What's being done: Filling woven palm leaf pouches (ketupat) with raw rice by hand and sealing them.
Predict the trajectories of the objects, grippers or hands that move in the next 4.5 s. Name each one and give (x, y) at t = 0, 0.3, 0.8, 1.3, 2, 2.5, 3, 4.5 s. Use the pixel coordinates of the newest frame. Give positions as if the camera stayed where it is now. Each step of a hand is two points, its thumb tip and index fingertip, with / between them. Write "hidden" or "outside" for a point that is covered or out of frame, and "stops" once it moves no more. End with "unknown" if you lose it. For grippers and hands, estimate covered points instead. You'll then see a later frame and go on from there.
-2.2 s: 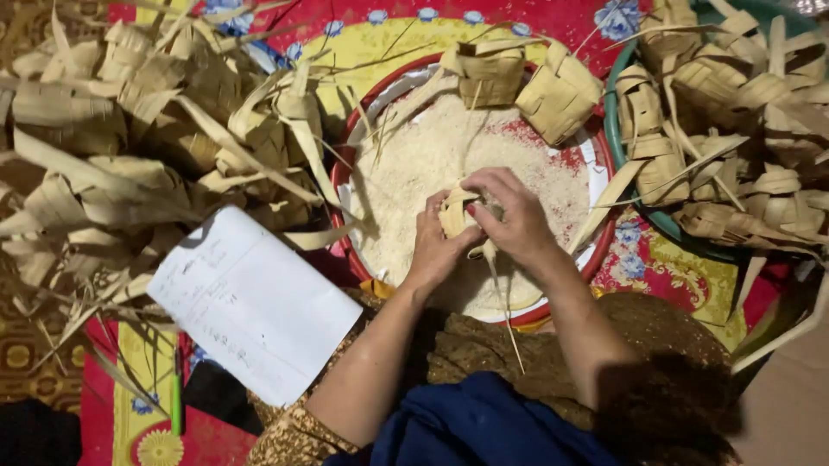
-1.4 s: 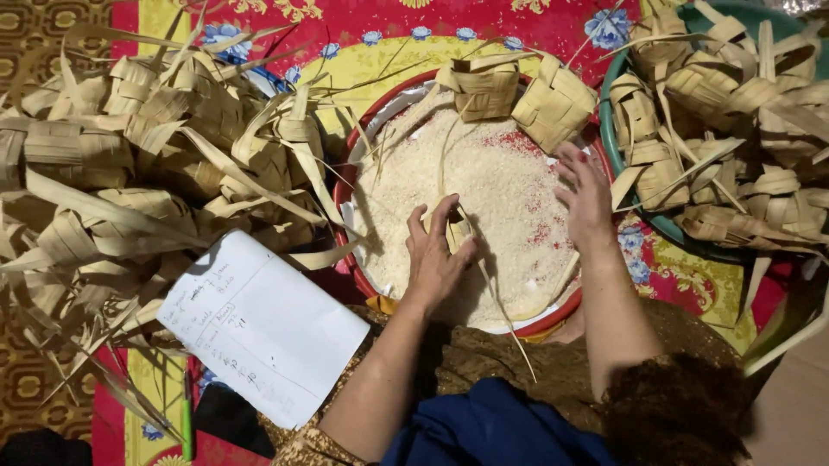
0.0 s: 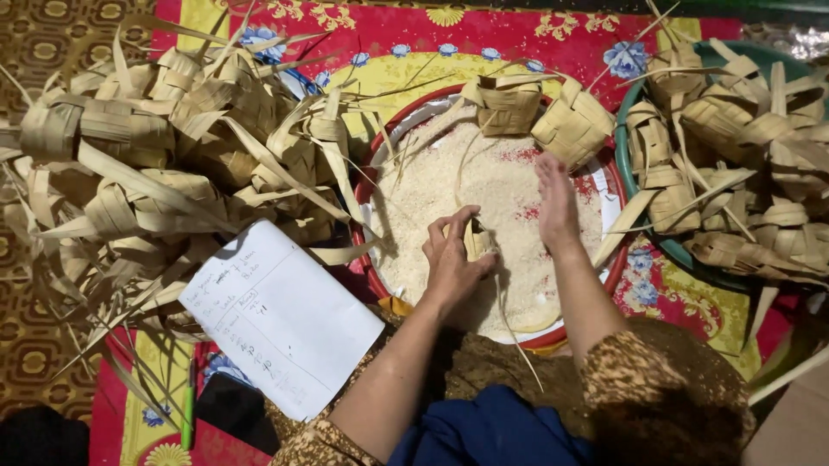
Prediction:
right hand: (561, 154)/(542, 151) (481, 205)/(470, 200) (541, 147)/(521, 165) (532, 220)/(537, 233) (536, 160)/(516, 176) (561, 149)/(526, 148) (508, 199)/(496, 205) (538, 220)/(511, 215)

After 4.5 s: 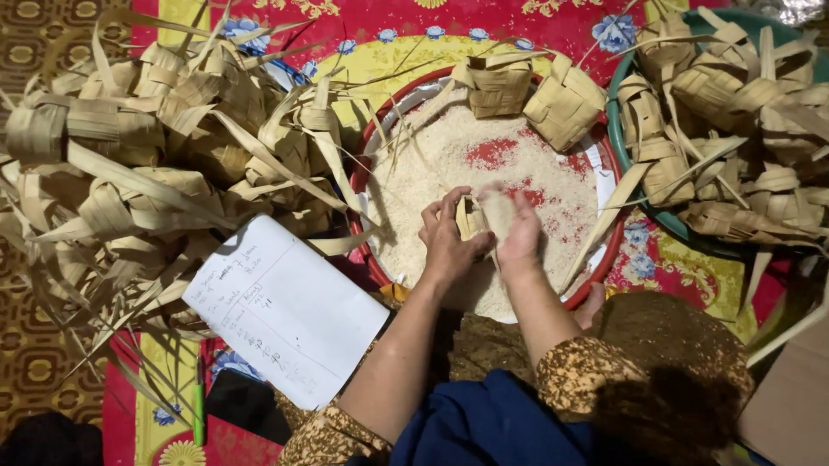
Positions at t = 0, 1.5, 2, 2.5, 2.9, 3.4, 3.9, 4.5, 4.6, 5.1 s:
woven palm leaf pouch: (470, 221) (462, 220) (446, 216) (481, 221) (478, 229) (477, 225) (471, 217) stops
left hand: (493, 239)/(470, 193) (483, 233)/(459, 193) (468, 226)/(445, 188) (507, 233)/(476, 189) (504, 242)/(480, 197) (502, 237)/(478, 195) (497, 229)/(466, 189) stops
right hand: (534, 200)/(508, 197) (420, 168)/(412, 149) (550, 163)/(533, 155) (513, 178)/(507, 187) (565, 135)/(540, 136) (549, 134)/(515, 150) (492, 205)/(473, 184) (560, 142)/(535, 144) (564, 128)/(537, 137) (468, 243)/(470, 208)

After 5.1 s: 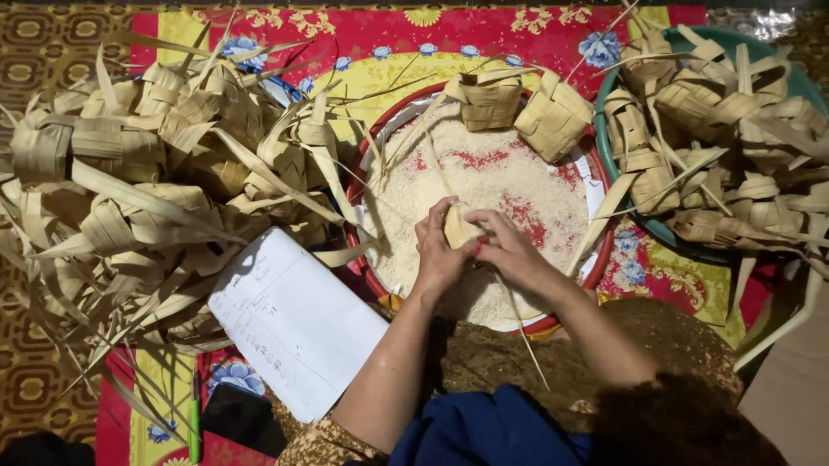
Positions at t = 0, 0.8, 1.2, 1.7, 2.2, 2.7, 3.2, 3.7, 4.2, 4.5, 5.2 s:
woven palm leaf pouch: (461, 228) (471, 234) (475, 237) (481, 218) (503, 210) (491, 225) (502, 235) (504, 240) (502, 223) (501, 204) (499, 227)
white paper notebook with handwriting: (297, 324) (262, 333) (230, 390) stops
left hand: (483, 241)/(458, 201) (344, 259)/(291, 247) (324, 303)/(284, 287) (456, 204)/(477, 213) (482, 207)/(469, 181) (521, 259)/(492, 183) (532, 260)/(518, 197) (536, 259)/(521, 205) (525, 262)/(500, 176) (512, 248)/(477, 192) (472, 200)/(464, 204)
right hand: (455, 253)/(457, 218) (467, 255)/(473, 215) (474, 243)/(477, 209) (486, 240)/(489, 221) (524, 196)/(530, 185) (513, 207)/(496, 212) (514, 212)/(497, 215) (513, 208)/(499, 212) (515, 193)/(500, 193) (508, 200)/(523, 171) (518, 244)/(494, 208)

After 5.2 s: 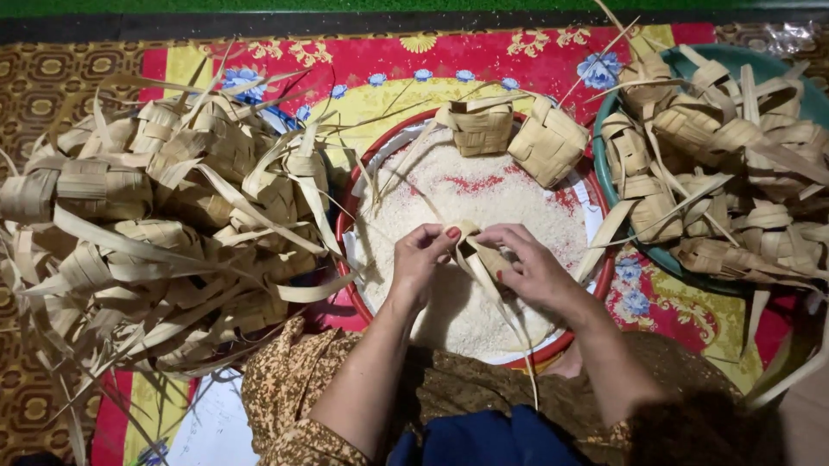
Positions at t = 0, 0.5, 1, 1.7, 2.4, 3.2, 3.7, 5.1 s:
woven palm leaf pouch: (483, 259) (471, 254) (480, 263) (482, 264) (479, 270) (481, 271) (481, 270) (512, 263)
left hand: (457, 231)/(451, 234) (440, 219)/(439, 221) (465, 242)/(461, 244) (465, 239)/(465, 239) (477, 248)/(475, 238) (481, 247)/(474, 233) (477, 245)/(473, 233) (476, 239)/(483, 225)
right hand: (501, 277)/(476, 240) (489, 269)/(465, 269) (493, 269)/(468, 272) (481, 261)/(469, 259) (484, 255)/(470, 256) (478, 257)/(469, 255) (478, 256)/(472, 255) (523, 237)/(509, 234)

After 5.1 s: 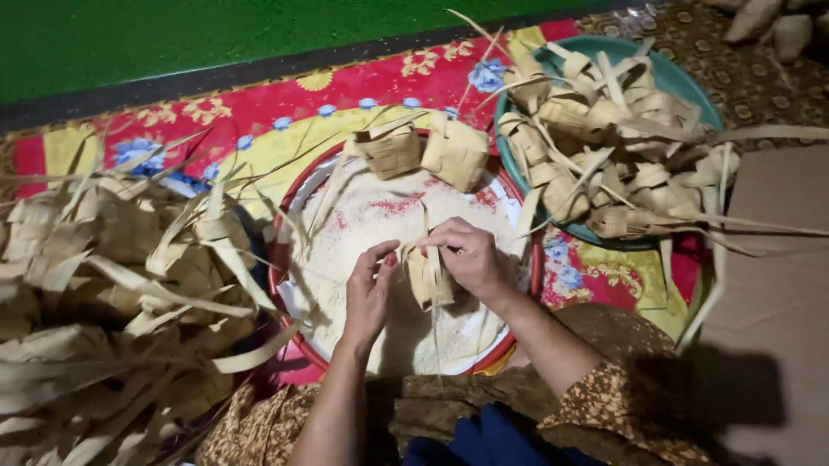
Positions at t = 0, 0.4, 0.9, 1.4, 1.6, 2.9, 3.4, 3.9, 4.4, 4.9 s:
woven palm leaf pouch: (429, 273) (493, 221) (666, 59) (622, 95) stops
woven palm leaf pouch: (19, 311) (19, 311) (19, 311) (19, 311) (19, 311) (19, 311) outside (393, 229) (403, 265) (422, 276)
left hand: (393, 257)/(399, 242) (399, 255)/(402, 243) (395, 259)/(396, 240) (393, 257)/(391, 239) (400, 251)/(395, 238) (402, 258)/(391, 237) (398, 251)/(386, 236) (352, 235)/(353, 225) (412, 262)/(399, 237) (434, 287)/(419, 247)
right hand: (436, 246)/(421, 246) (523, 189)/(519, 182) (723, 60)/(732, 61) (644, 119)/(651, 101) (622, 191)/(618, 180) outside outside (413, 234)/(415, 195) (415, 280)/(427, 234) (440, 306)/(410, 274)

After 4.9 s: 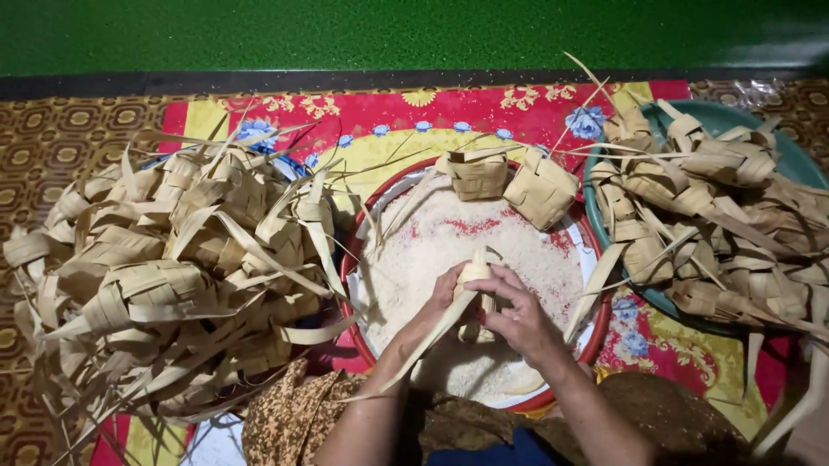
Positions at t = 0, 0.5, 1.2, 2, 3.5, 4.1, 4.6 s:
woven palm leaf pouch: (475, 293) (485, 294) (463, 285) (474, 298) (477, 312) (423, 282) (442, 290)
left hand: (485, 305)/(478, 265) (514, 342)/(481, 264) (493, 299)/(469, 264) (497, 320)/(475, 261) (501, 330)/(470, 277) (444, 296)/(398, 249) (464, 306)/(430, 262)
right hand: (487, 324)/(466, 288) (491, 285)/(492, 279) (488, 305)/(476, 309) (513, 264)/(498, 250) (514, 254)/(500, 252) (441, 378)/(447, 374) (543, 269)/(539, 250)

